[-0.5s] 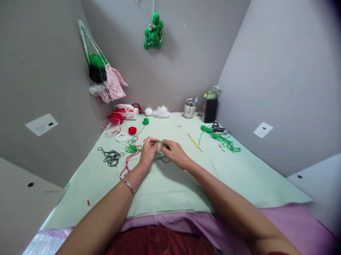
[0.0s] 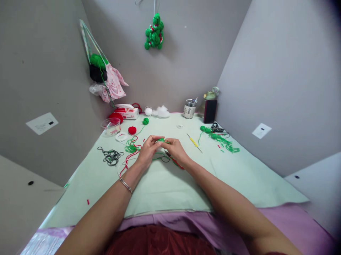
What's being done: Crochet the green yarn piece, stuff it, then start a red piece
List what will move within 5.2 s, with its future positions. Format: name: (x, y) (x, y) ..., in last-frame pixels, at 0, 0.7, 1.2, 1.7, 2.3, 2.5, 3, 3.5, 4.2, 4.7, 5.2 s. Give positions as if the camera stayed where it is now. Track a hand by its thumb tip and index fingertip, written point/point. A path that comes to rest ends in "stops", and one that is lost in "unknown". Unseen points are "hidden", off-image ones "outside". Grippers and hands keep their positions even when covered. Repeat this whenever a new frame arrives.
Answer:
left hand: (163, 142)/(161, 139) (159, 139)/(161, 142) (159, 140)/(157, 140) (161, 143)/(160, 140) (160, 142)/(160, 140) (161, 144)/(161, 139) (157, 140)/(158, 140) (162, 143)/(161, 139) (161, 142)/(158, 140) (156, 138)/(157, 138) (157, 138)/(158, 139)
right hand: (161, 143)/(165, 148) (163, 141)/(167, 146) (159, 146)/(159, 150) (162, 145)/(165, 151) (159, 144)/(162, 150) (159, 145)/(163, 151) (157, 148)/(160, 152) (162, 143)/(165, 149) (160, 143)/(163, 149) (157, 147)/(158, 151) (159, 146)/(160, 151)

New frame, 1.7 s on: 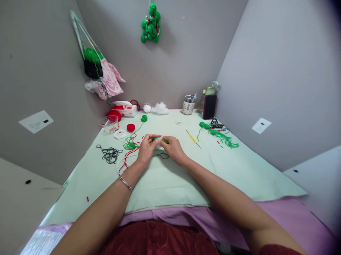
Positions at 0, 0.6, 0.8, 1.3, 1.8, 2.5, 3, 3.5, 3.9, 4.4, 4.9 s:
left hand: (160, 140)/(158, 137) (158, 139)/(159, 136) (159, 140)/(159, 136) (155, 136)/(156, 137) (161, 140)/(159, 136) (159, 139)/(157, 137) (154, 135)/(156, 134) (156, 135)/(156, 135) (158, 139)/(157, 136) (154, 135)/(155, 134) (160, 138)/(161, 137)
right hand: (160, 142)/(163, 147) (157, 141)/(160, 147) (157, 142)/(162, 147) (156, 145)/(159, 149) (161, 140)/(163, 145) (158, 139)/(161, 146) (155, 143)/(157, 147) (157, 143)/(158, 147) (159, 137)/(160, 145) (157, 147)/(154, 147) (162, 138)/(164, 144)

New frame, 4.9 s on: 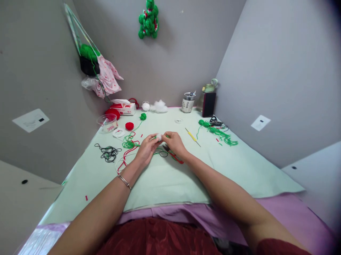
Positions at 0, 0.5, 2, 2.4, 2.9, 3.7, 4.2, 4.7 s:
left hand: (159, 136)/(160, 135) (155, 133)/(156, 133) (158, 135)/(159, 138) (163, 137)/(159, 139) (157, 134)/(156, 134) (160, 138)/(156, 135) (157, 137)/(155, 133) (158, 136)/(153, 132)
right hand: (161, 136)/(163, 142) (157, 141)/(158, 144) (160, 141)/(163, 141) (161, 138)/(167, 143) (157, 139)/(157, 146) (160, 141)/(159, 147) (160, 135)/(163, 140) (159, 140)/(158, 139)

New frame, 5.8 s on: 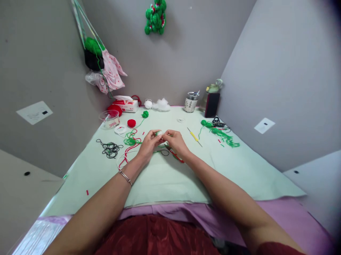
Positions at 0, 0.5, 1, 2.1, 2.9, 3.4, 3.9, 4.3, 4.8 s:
yellow crochet hook: (194, 137) (194, 137) (194, 137) (194, 137) (185, 136) (168, 145) (174, 145) (174, 146) (174, 148)
right hand: (162, 135)/(164, 140) (159, 136)/(161, 142) (160, 134)/(162, 141) (159, 139)/(158, 142) (177, 130)/(178, 129) (162, 140)/(159, 142) (163, 137)/(161, 142) (159, 144)/(159, 146) (161, 139)/(158, 144)

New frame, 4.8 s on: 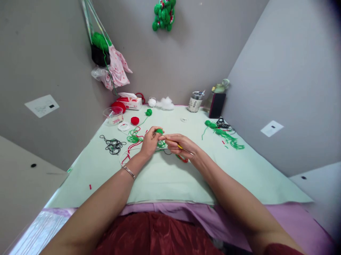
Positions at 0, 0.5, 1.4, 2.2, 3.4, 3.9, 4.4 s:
yellow crochet hook: (180, 147) (181, 147) (166, 137) (170, 138) (175, 136) (168, 139) (177, 134)
left hand: (160, 133)/(162, 130) (159, 135)/(160, 130) (162, 133)/(162, 131) (165, 135)/(168, 130) (167, 133)/(166, 130) (162, 130)/(162, 131) (167, 133)/(167, 129)
right hand: (165, 138)/(162, 142) (169, 139)/(164, 143) (157, 139)/(164, 139) (159, 134)/(163, 141) (165, 135)/(167, 141) (160, 139)/(161, 145) (165, 132)/(168, 139)

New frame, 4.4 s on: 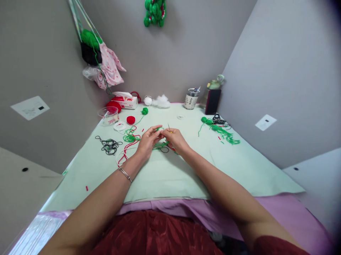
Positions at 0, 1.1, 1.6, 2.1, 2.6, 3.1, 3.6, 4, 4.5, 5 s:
green crochet piece: (160, 130) (159, 132) (154, 130) (154, 130) (156, 131) (156, 132) (154, 129) (152, 127) (156, 128) (159, 129)
yellow crochet hook: (172, 132) (167, 136) (170, 141) (173, 146) (174, 144) (166, 141) (173, 144) (175, 146) (180, 137) (180, 137)
right hand: (161, 130)/(164, 137) (159, 137)/(161, 142) (165, 131)/(162, 135) (162, 137)/(157, 140) (163, 134)/(158, 139) (159, 139)/(158, 142) (161, 135)/(154, 141) (162, 139)/(158, 143) (157, 138)/(160, 143) (162, 130)/(165, 135)

